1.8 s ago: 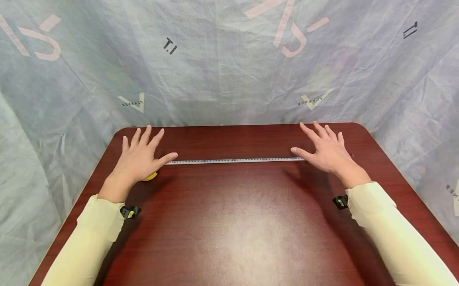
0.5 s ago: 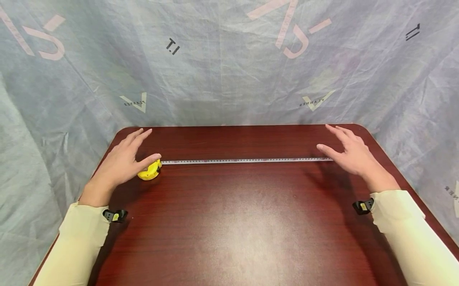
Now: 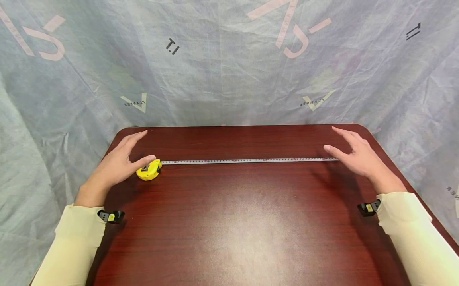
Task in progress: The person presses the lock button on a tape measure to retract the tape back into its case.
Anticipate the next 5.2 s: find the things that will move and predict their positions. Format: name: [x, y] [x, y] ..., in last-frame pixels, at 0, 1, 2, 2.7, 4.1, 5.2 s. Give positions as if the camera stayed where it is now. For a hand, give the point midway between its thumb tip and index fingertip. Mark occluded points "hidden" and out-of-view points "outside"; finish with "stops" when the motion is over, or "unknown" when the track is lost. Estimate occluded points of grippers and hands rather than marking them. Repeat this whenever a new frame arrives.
left hand: [150, 145] [147, 156] [147, 161] [148, 163] [152, 166] [153, 166]
right hand: [332, 137] [341, 142] [349, 149] [347, 153] [349, 154] [351, 154]

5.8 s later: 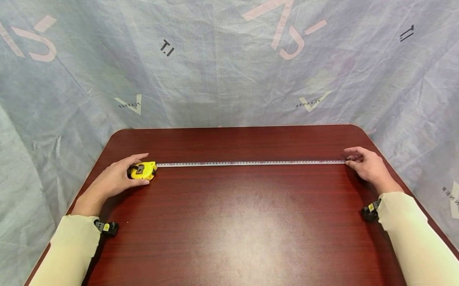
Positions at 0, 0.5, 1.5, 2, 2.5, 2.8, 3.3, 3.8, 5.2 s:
yellow tape measure: [144, 171] [142, 170] [135, 165] [131, 163] [128, 161] [127, 161] [127, 160] [127, 158] [126, 155]
left hand: [148, 169] [147, 168] [141, 163] [138, 164] [134, 162] stops
right hand: [347, 157] [346, 156] [349, 150] [351, 149] [354, 149] [354, 148] [357, 146] stops

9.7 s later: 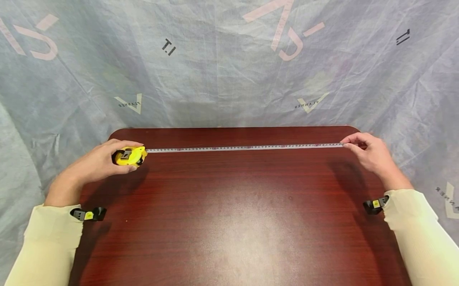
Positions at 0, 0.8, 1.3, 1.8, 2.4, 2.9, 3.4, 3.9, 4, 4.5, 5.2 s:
left hand: [138, 159] [138, 159] [140, 159] [141, 159] [142, 158] [143, 157] [144, 158] stops
right hand: [345, 144] [341, 144] [339, 144] [338, 144] [336, 146] [333, 146] [329, 146] [326, 146] [326, 146] [323, 146] [320, 148]

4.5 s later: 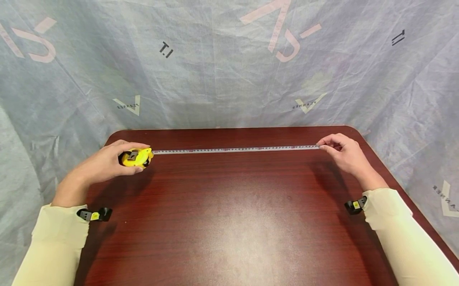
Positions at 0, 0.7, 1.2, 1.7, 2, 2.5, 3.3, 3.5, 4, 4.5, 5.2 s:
yellow tape measure: [137, 158] [139, 159] [139, 158] [140, 158] [141, 158] [143, 158] [146, 157] [147, 157] [147, 157] [148, 157] [151, 156]
left hand: [145, 160] [146, 160] [147, 160] [148, 159] [149, 160] [151, 160] [153, 159] [154, 159] [155, 158] [156, 158] [159, 158]
right hand: [321, 146] [318, 148] [315, 149] [312, 149] [312, 148] [311, 146] [305, 148] [304, 148] [302, 147] [300, 147] [296, 146]

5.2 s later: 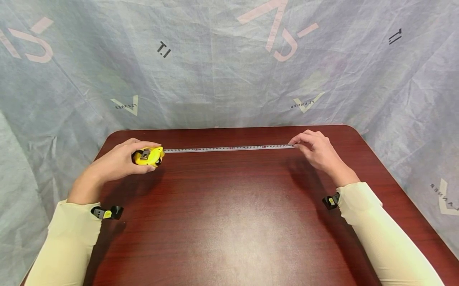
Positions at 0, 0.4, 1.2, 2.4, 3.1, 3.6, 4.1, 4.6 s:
yellow tape measure: [149, 156] [151, 156] [153, 154] [157, 155] [161, 154] [163, 154] stops
left hand: [157, 158] [157, 158] [160, 156] [165, 156] [168, 156] [171, 155] [173, 156] [175, 155]
right hand: [294, 146] [292, 145] [290, 145] [283, 146] [279, 145] [275, 145] stops

